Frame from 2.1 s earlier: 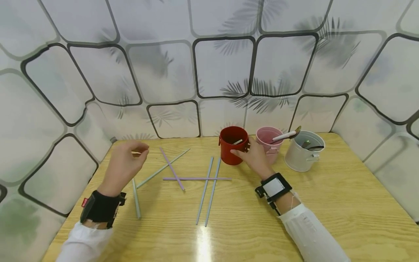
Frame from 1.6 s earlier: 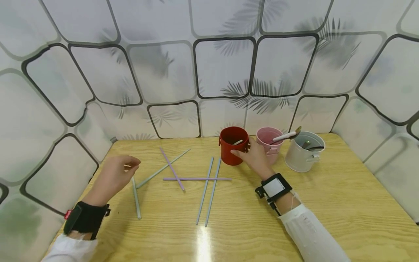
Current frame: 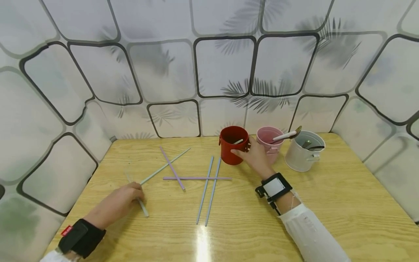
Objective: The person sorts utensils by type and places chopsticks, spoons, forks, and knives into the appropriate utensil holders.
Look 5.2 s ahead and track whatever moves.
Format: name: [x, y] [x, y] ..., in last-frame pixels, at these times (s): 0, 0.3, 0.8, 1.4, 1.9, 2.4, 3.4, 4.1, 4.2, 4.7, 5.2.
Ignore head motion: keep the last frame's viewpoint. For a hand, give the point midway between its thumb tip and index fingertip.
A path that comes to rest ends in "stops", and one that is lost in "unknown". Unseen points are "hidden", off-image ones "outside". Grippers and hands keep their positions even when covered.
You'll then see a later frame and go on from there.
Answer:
light green chopstick: [136, 194] [136, 194] [136, 195] [148, 178] [169, 156] [190, 139] [222, 114] [230, 123] [231, 124] [231, 128] [233, 134]
left hand: [144, 202] [147, 203] [151, 200] [157, 184] [179, 164] [198, 146] [221, 113] [230, 121] [231, 122] [232, 128] [232, 137]

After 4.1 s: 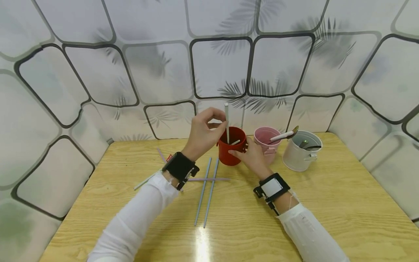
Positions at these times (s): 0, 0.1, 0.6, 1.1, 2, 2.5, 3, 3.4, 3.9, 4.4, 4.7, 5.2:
light green chopstick: [227, 124] [228, 125] [228, 129] [230, 134] [233, 142] stops
purple chopstick: [162, 156] [162, 156] [162, 156] [162, 156] [162, 156] [162, 156] [162, 156] [162, 156] [162, 156] [169, 170] stops
left hand: [227, 121] [228, 122] [229, 129] [229, 138] [232, 145] [228, 144] [202, 147] [183, 156] [174, 170] [175, 176] stops

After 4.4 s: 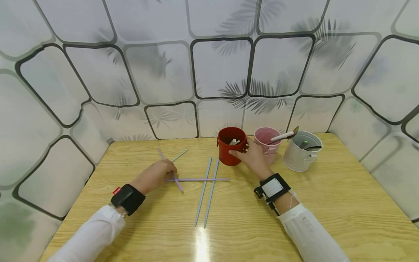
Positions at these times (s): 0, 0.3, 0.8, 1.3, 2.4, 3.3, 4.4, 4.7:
purple chopstick: [171, 170] [171, 170] [172, 172] [173, 169] [187, 151] [208, 140] [216, 131] [219, 131]
left hand: [175, 176] [177, 178] [177, 178] [179, 176] [195, 161] [208, 139] [216, 132] [218, 131]

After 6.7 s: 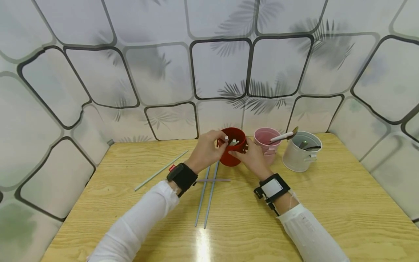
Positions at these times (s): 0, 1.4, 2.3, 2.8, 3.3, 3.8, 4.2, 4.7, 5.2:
light green chopstick: [162, 170] [162, 170] [162, 170] [162, 170] [164, 168] [165, 168] [164, 168] [165, 168] [164, 161]
left hand: [227, 143] [180, 143] [160, 161] [164, 166] [164, 168] [163, 168] [163, 168] [161, 168] [162, 162]

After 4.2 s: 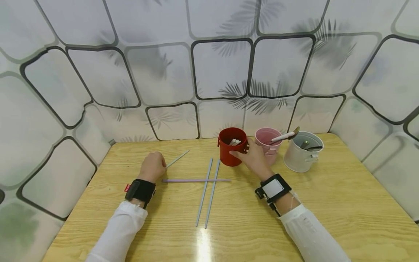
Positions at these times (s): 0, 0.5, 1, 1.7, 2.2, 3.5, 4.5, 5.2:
light green chopstick: [166, 168] [166, 168] [165, 161] [171, 145] [180, 129] [218, 120] [229, 133] [229, 136]
left hand: [164, 168] [163, 168] [163, 162] [171, 147] [179, 131] [219, 126] [229, 140] [228, 144]

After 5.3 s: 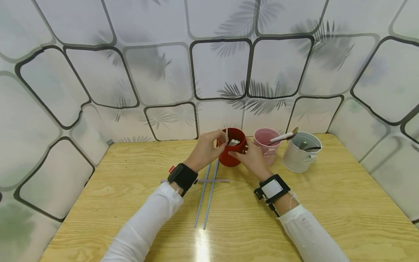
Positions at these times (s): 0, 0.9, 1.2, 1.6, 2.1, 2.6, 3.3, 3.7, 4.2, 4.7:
light green chopstick: [227, 136] [231, 141] stops
left hand: [227, 144] [229, 147] [228, 146] [218, 145] [197, 148] [191, 154] [196, 170] [197, 178] [198, 181] [197, 181]

